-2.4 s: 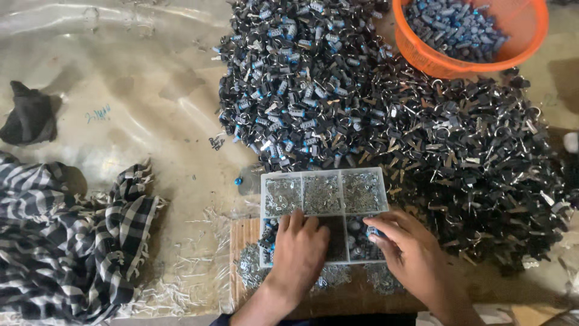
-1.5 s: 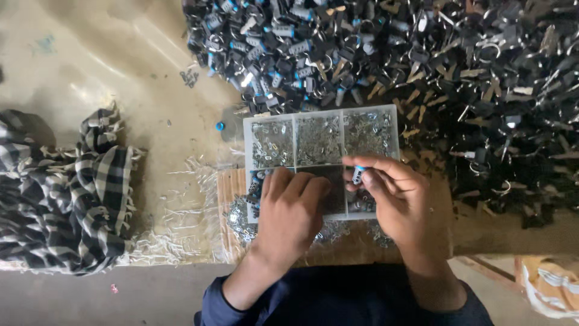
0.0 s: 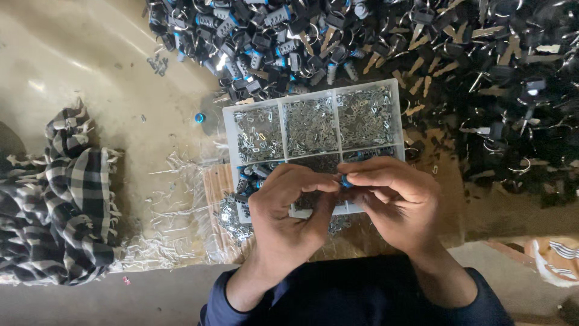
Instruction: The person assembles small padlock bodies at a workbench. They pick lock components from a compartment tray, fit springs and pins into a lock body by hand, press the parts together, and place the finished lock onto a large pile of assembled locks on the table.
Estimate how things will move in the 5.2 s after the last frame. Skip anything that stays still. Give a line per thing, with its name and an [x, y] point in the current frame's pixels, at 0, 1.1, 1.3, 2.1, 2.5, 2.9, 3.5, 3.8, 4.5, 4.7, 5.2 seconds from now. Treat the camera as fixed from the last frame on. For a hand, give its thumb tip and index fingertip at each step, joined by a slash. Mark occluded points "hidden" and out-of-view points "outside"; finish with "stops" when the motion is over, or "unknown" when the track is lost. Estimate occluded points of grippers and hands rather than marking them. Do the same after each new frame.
grey lock cylinder with blue cap: [346, 182] [348, 176] [349, 179] [346, 177] [345, 178] [343, 179] [347, 171] [347, 179] [342, 181] [351, 168] [347, 173]
left hand: [329, 191]/[331, 184] [327, 184]/[319, 170] [332, 181]/[322, 173] [334, 187]/[317, 185] [329, 187]/[314, 177] [330, 186]/[312, 183] [323, 188]/[322, 168] [326, 184]/[313, 167] [331, 188]/[315, 180] [321, 185]/[324, 171] [328, 184]/[323, 175]
right hand: [350, 194]/[351, 176] [347, 188]/[354, 162] [346, 191]/[354, 168] [347, 190]/[352, 173] [345, 189]/[351, 169] [345, 192]/[350, 174] [347, 186]/[353, 154] [344, 192]/[354, 166] [342, 193]/[349, 169] [348, 181]/[355, 151] [345, 187]/[354, 158]

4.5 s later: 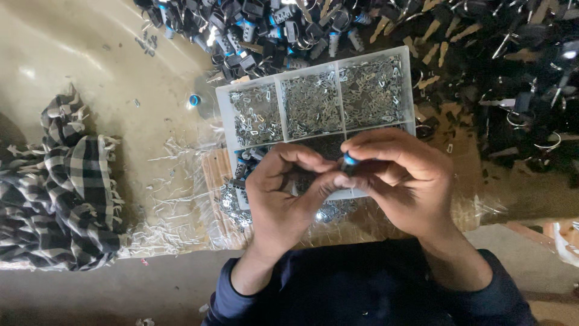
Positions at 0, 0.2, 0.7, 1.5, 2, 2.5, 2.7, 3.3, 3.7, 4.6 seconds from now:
grey lock cylinder with blue cap: [348, 163] [358, 149] [354, 154] [343, 168] [352, 154] [351, 160] [350, 160] [351, 152] stops
left hand: [336, 170]/[318, 162] [326, 168]/[328, 152] [333, 166]/[327, 157] [334, 178]/[321, 168] [324, 162]/[331, 144] [332, 163]/[320, 153] [335, 164]/[320, 154] [326, 166]/[327, 160] [332, 165]/[325, 155] [339, 163]/[331, 147]
right hand: [348, 175]/[355, 150] [354, 162]/[362, 130] [351, 169]/[361, 137] [347, 182]/[348, 164] [351, 170]/[358, 138] [350, 175]/[358, 147] [350, 174]/[356, 150] [350, 167]/[357, 136] [350, 171]/[357, 146] [355, 168]/[357, 147]

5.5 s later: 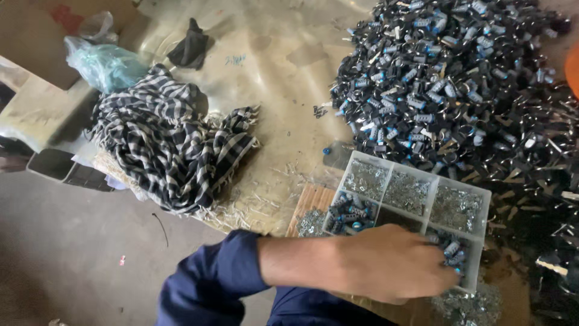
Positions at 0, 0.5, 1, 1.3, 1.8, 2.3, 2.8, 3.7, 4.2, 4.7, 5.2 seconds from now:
left hand: [412, 288]/[431, 278] [543, 290]/[557, 280] outside [403, 324]/[423, 309] outside outside outside/[359, 318] outside outside outside/[395, 316] outside

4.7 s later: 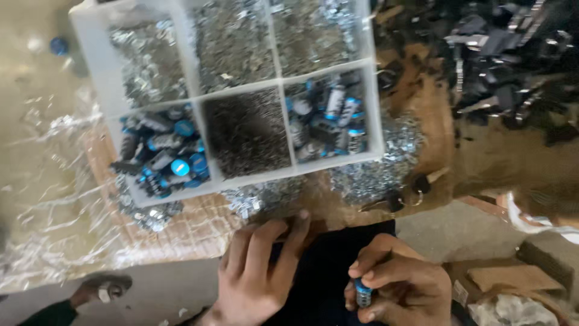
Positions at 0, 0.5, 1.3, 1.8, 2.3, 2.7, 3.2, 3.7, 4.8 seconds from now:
grey lock cylinder with blue cap: [363, 292] [349, 278] [349, 275] [371, 267] [374, 278] [346, 277] [306, 298] [290, 279] [305, 285]
left hand: [307, 239]/[308, 213] [296, 255]/[296, 241] [347, 285]/[350, 274] [326, 237]/[328, 212] [317, 252]/[325, 241] [330, 295]/[326, 291] [285, 306]/[283, 263] [201, 239]/[184, 217] [155, 236]/[144, 235]
right hand: [361, 299]/[368, 274] [347, 292]/[351, 262] [351, 295]/[351, 266] [368, 287]/[376, 255] [370, 292]/[380, 262] [351, 292]/[354, 259] [315, 314]/[303, 287] [292, 294]/[288, 262] [306, 303]/[306, 265]

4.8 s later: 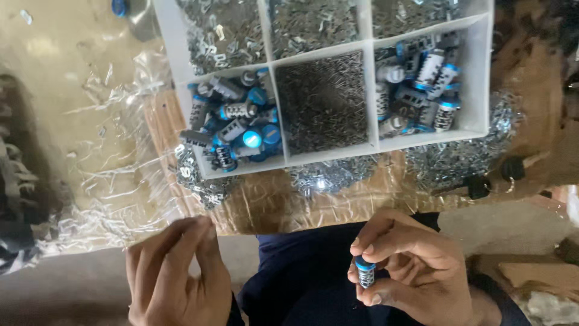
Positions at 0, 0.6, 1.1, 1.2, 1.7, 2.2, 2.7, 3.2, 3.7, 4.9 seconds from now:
grey lock cylinder with blue cap: [365, 272] [400, 277] [429, 282] [430, 271] [394, 281] [464, 278] [394, 273] [413, 270] [558, 258] [248, 139]
left hand: [215, 213]/[207, 212] [358, 314]/[353, 280] [346, 235]/[353, 218] [326, 228]/[323, 218] [395, 310]/[404, 299] [385, 246]/[401, 232] [384, 291]/[377, 290] [422, 290]/[414, 291] [457, 221]/[491, 190] [288, 172]/[295, 148]
right hand: [366, 290]/[369, 251] [374, 311]/[370, 296] [411, 297]/[421, 267] [414, 290]/[424, 252] [392, 302]/[388, 274] [441, 295]/[449, 264] [392, 289]/[394, 259] [407, 294]/[411, 262] [522, 273]/[512, 244] [429, 181]/[431, 144]

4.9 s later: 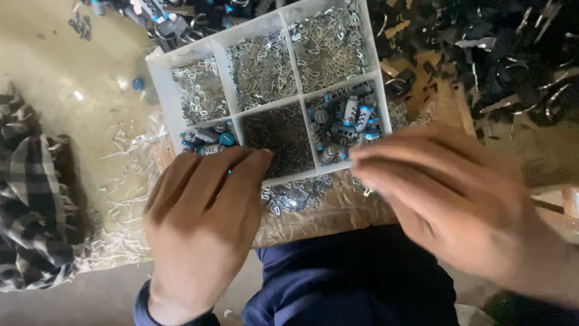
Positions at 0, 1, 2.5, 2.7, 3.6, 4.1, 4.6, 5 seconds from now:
grey lock cylinder with blue cap: [230, 171] [130, 44] stops
grey lock cylinder with blue cap: hidden [311, 120] [302, 151] [318, 122] [310, 147] [309, 147] [311, 150] [321, 124]
left hand: [252, 195]/[253, 176] [289, 150]/[276, 139] [302, 155]/[285, 141] [295, 141]/[284, 127] [294, 152]/[275, 148] [289, 153]/[262, 145] [293, 160]/[267, 155] [287, 137]/[272, 123]
right hand: [368, 197]/[360, 167] [317, 141]/[307, 101] [303, 158]/[298, 132] [322, 135]/[320, 96] [320, 166]/[312, 125] [313, 164]/[304, 123] [317, 172]/[309, 126] [318, 146]/[316, 103]

